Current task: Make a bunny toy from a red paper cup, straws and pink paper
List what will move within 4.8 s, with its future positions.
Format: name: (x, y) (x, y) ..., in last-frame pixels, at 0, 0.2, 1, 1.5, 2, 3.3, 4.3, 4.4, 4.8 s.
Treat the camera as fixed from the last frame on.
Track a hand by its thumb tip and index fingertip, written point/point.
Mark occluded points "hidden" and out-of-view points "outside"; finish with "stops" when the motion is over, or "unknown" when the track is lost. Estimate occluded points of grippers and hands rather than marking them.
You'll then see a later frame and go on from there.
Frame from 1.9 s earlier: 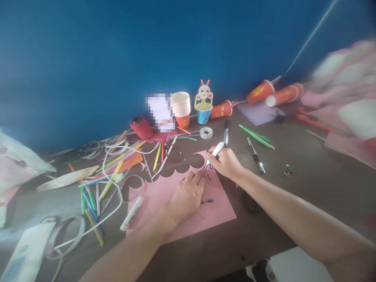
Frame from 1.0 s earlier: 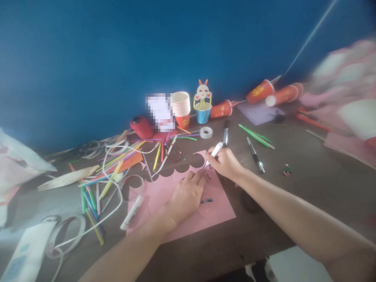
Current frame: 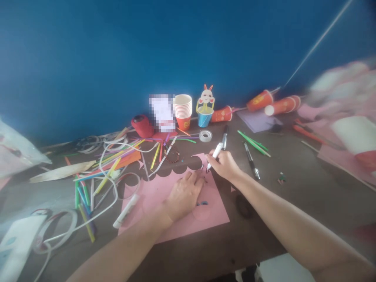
left hand: (205, 194)/(204, 182) (206, 194)/(205, 180) (202, 186)/(205, 177) stops

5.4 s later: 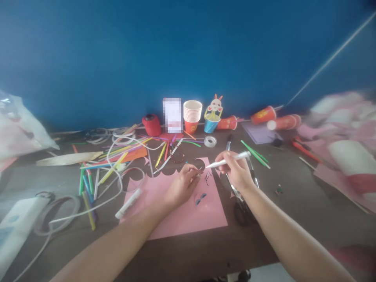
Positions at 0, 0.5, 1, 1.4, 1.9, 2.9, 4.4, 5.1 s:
white marker pen: (227, 160) (218, 167) (213, 168) (210, 168) (209, 167) (219, 143) stops
small pink paper ears with black lines: (200, 172) (195, 177) stops
left hand: (197, 178)/(204, 174) (197, 177)/(202, 176) (198, 178)/(202, 178) (197, 177)/(202, 179) (198, 176)/(202, 178) (186, 182)/(194, 178) (190, 183)/(195, 177) (190, 183)/(194, 177)
right hand: (223, 154)/(218, 163) (210, 163)/(209, 170) (203, 165)/(204, 171) (200, 166)/(203, 172) (199, 168)/(202, 172) (210, 172)/(206, 172) (207, 177)/(202, 177) (211, 171)/(202, 169)

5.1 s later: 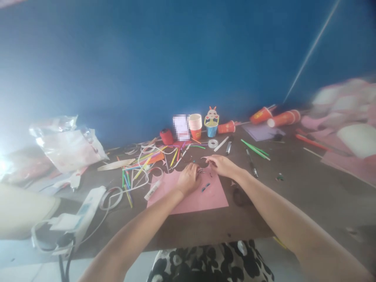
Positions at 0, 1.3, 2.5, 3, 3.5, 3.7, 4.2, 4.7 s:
left hand: (197, 175)/(200, 170) (199, 172)/(199, 167) (199, 173)/(200, 168) (198, 172)/(199, 168) (198, 173)/(198, 168) (197, 172)/(198, 168) (193, 170)/(193, 165) (181, 163)/(182, 161)

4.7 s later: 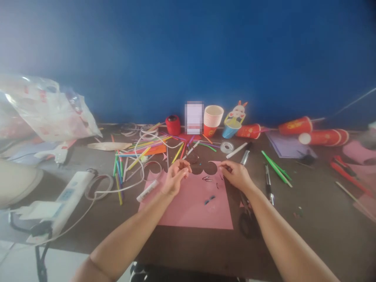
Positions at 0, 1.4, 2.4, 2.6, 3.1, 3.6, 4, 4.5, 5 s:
round pink paper face with blue eyes: (211, 204) (211, 204) (206, 197) stops
left hand: (187, 169)/(188, 166) (230, 256)/(233, 233) (203, 228)/(213, 218) (202, 230)/(211, 224) (200, 223)/(203, 219) (189, 229)/(194, 224) (194, 217)/(202, 197) (188, 190)/(194, 177) (189, 189)/(194, 178)
right hand: (222, 169)/(219, 167) (223, 171)/(220, 169) (223, 171)/(220, 170) (223, 171)/(220, 170) (231, 172)/(226, 169) (210, 204)/(212, 186) (212, 198)/(211, 182) (217, 186)/(213, 175) (213, 187)/(207, 176)

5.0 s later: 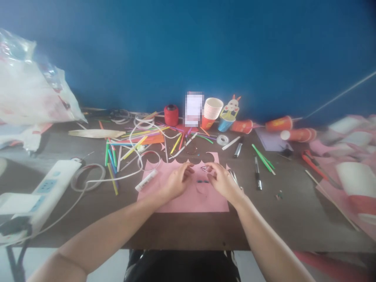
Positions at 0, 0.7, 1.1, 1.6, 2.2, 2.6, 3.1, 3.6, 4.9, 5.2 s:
left hand: (189, 177)/(194, 166) (187, 178)/(195, 168) (192, 177)/(199, 168) (202, 169)/(202, 168) (202, 167)/(202, 167) (200, 167)/(203, 168) (205, 166)/(203, 164) (205, 166)/(203, 166) (206, 167)/(203, 168) (205, 168)/(204, 170)
right hand: (211, 174)/(206, 165) (207, 168)/(202, 164) (210, 172)/(206, 168) (209, 169)/(208, 169) (211, 170)/(209, 168) (210, 170)/(207, 168) (207, 165)/(205, 166) stops

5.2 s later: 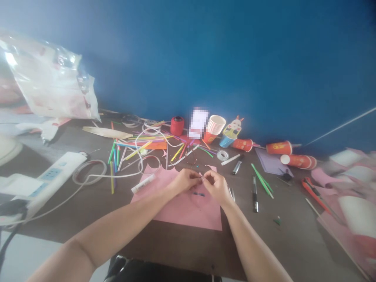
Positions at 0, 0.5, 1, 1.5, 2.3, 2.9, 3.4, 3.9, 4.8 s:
white glue stick: (143, 183) (143, 183) (143, 183) (143, 183) (143, 183) (134, 190) (205, 168) (191, 186) (217, 172)
small pink paper ears with black lines: (201, 179) (201, 178) (201, 177) (201, 177) (203, 181) (199, 178) (190, 161) (195, 160) (203, 172)
left hand: (203, 179)/(202, 182) (204, 180)/(201, 184) (202, 181)/(201, 184) (203, 180)/(202, 183) (202, 183)/(202, 185) (202, 180)/(200, 180) (193, 161)/(193, 164) (199, 162)/(196, 167) (206, 172)/(204, 176)
right hand: (204, 179)/(204, 180) (204, 176)/(204, 180) (203, 175)/(204, 180) (207, 171)/(205, 179) (213, 172)/(213, 176) (128, 176)/(130, 168) (202, 170)/(203, 169) (190, 190)/(188, 184) (216, 174)/(216, 169)

